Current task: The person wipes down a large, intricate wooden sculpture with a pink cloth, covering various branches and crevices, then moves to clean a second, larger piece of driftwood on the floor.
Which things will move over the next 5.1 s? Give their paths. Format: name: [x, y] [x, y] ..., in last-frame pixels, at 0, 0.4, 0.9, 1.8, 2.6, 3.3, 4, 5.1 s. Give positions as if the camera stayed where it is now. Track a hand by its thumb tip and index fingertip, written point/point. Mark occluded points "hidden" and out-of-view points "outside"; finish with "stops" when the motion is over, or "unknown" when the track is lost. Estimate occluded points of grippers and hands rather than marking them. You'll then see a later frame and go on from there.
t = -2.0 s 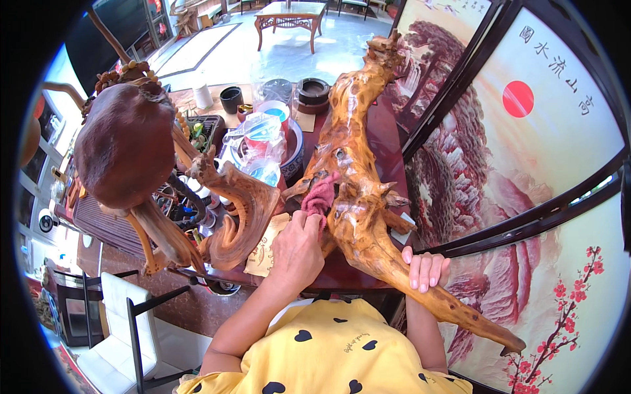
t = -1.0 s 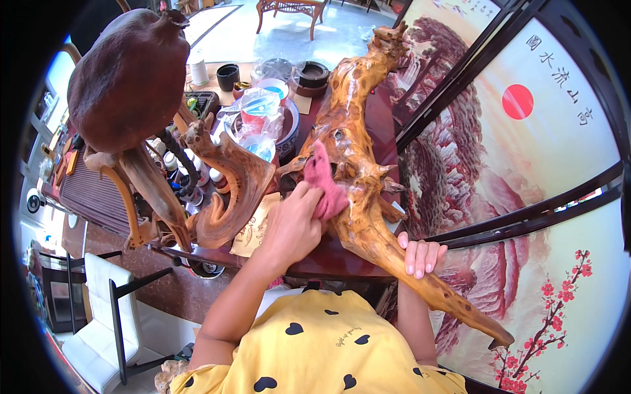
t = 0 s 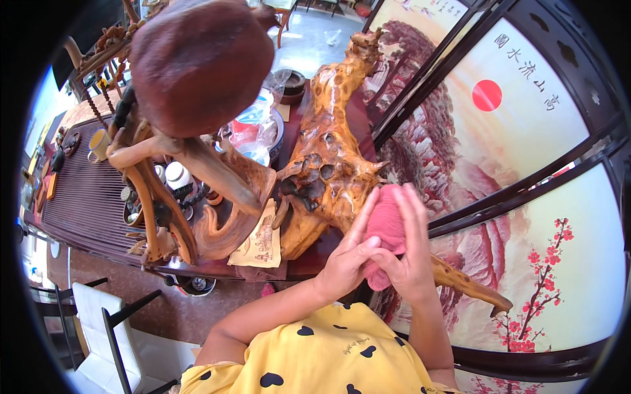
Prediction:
pink cloth: [385, 231] [395, 194] [338, 209] [322, 176] [342, 166] [298, 219] [283, 234] [301, 250]
left hand: [377, 239]/[371, 188] [351, 253]/[355, 219] [358, 286]/[373, 271] [306, 242]/[298, 216] [315, 263]/[313, 241] [257, 262]/[253, 257] [261, 268]/[260, 262] [312, 277]/[316, 267]
right hand: [365, 251]/[399, 191] [404, 198]/[404, 164] [348, 225]/[336, 216] [335, 203]/[317, 189] [356, 180]/[335, 158] [295, 253]/[288, 240] [290, 255]/[281, 248] [451, 264]/[450, 253]

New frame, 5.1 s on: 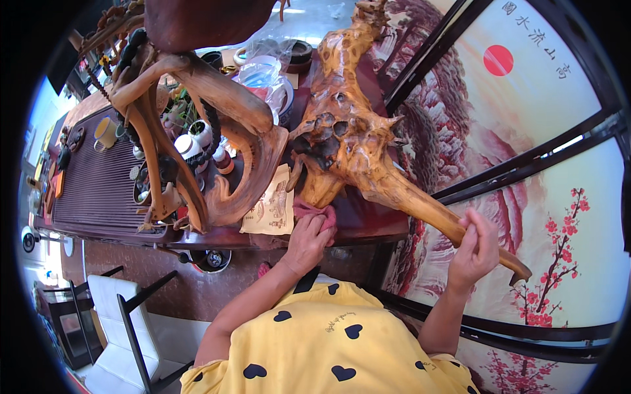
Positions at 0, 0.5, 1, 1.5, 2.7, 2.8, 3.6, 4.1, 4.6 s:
pink cloth: [315, 214] [316, 204] [385, 226] [365, 219] [370, 178] [398, 189] [370, 179] [474, 225] [366, 153]
left hand: [328, 241]/[331, 230] [323, 232]/[328, 215] [376, 261]/[387, 251] [367, 239]/[373, 212] [318, 210]/[313, 174] [316, 212]/[311, 174] [316, 212]/[312, 175] [312, 214]/[313, 182] [315, 230]/[319, 209]
right hand: [472, 223]/[471, 210] [456, 208]/[457, 198] [454, 205]/[456, 196] [435, 228]/[449, 212] [351, 210]/[352, 202] [377, 218]/[380, 211] [355, 211]/[355, 203] [448, 238]/[453, 231] [342, 183]/[341, 166]

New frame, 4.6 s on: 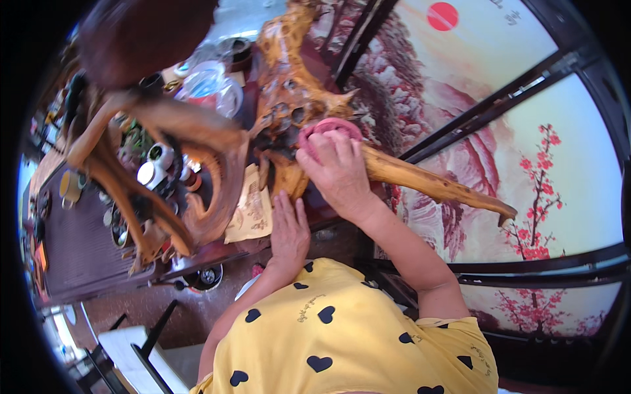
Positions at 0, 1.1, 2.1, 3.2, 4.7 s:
pink cloth: [328, 134] [273, 220] [316, 197] [316, 183] [356, 153]
left hand: [296, 220]/[295, 199] [279, 237]/[258, 211] [316, 215]/[315, 200] [314, 197]/[311, 184] [348, 160]/[332, 121]
right hand: [312, 168]/[307, 152] [276, 220]/[267, 212] [433, 162]/[434, 150] [424, 161]/[424, 161] [351, 162]/[358, 154]

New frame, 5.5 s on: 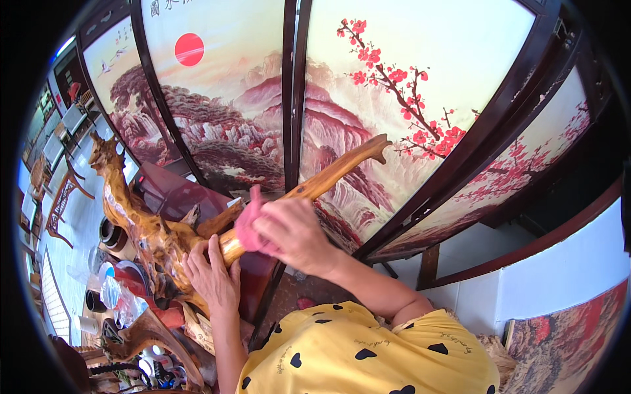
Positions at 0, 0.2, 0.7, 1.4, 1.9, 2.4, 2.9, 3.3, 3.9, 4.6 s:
pink cloth: [253, 225] [353, 153] [312, 177] [357, 145] [299, 215] [360, 152] [293, 226] [231, 255] [215, 258] [209, 238]
left hand: [233, 261]/[212, 235] [231, 262]/[210, 238] [229, 263]/[207, 240] [233, 261]/[207, 242] [328, 241]/[297, 177] [362, 165]/[361, 130] [289, 230]/[291, 205] [237, 257]/[226, 233] [264, 243]/[255, 226] [214, 238]/[205, 243]
right hand: [258, 241]/[259, 224] [356, 162]/[361, 149] [312, 192]/[318, 171] [349, 158]/[363, 148] [289, 216]/[291, 174] [381, 159]/[375, 141] [357, 172]/[348, 159] [347, 169]/[347, 156] [353, 153]/[349, 154] [354, 151]/[351, 154]

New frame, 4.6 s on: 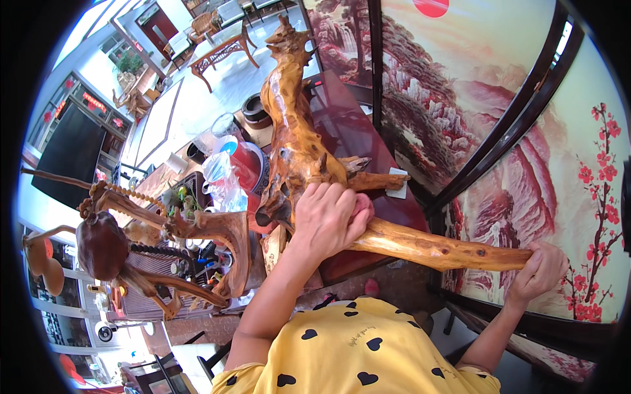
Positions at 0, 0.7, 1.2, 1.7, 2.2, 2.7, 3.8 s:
pink cloth: [361, 207] [314, 246] [327, 224] [389, 228] [338, 201] [300, 184] [307, 215]
left hand: [366, 210]/[354, 207] [310, 234]/[301, 215] [334, 232]/[328, 208] [356, 250]/[336, 210] [344, 242]/[309, 210] [339, 238]/[311, 215] [322, 266]/[323, 253]
right hand: [540, 249]/[535, 245] [541, 248]/[535, 245] [539, 245]/[536, 239] [406, 237]/[400, 207] [348, 220]/[345, 209] [309, 213]/[297, 199] [320, 230]/[312, 224]

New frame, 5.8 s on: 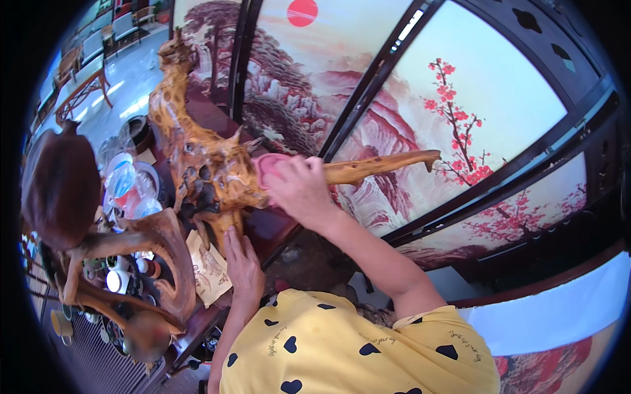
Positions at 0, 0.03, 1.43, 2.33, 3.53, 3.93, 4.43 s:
pink cloth: [271, 167] [286, 166] [276, 169] [226, 244] [200, 184] [288, 172] [216, 192]
left hand: [247, 256]/[243, 237] [246, 257]/[242, 238] [264, 270]/[262, 256] [261, 297]/[260, 292] [264, 290]/[264, 284] [267, 271]/[268, 264] [261, 257]/[262, 247]
right hand: [275, 195]/[276, 179] [286, 194]/[288, 180] [274, 189]/[276, 177] [238, 259]/[227, 256] [216, 207]/[209, 198] [310, 190]/[291, 186] [248, 203]/[240, 201]

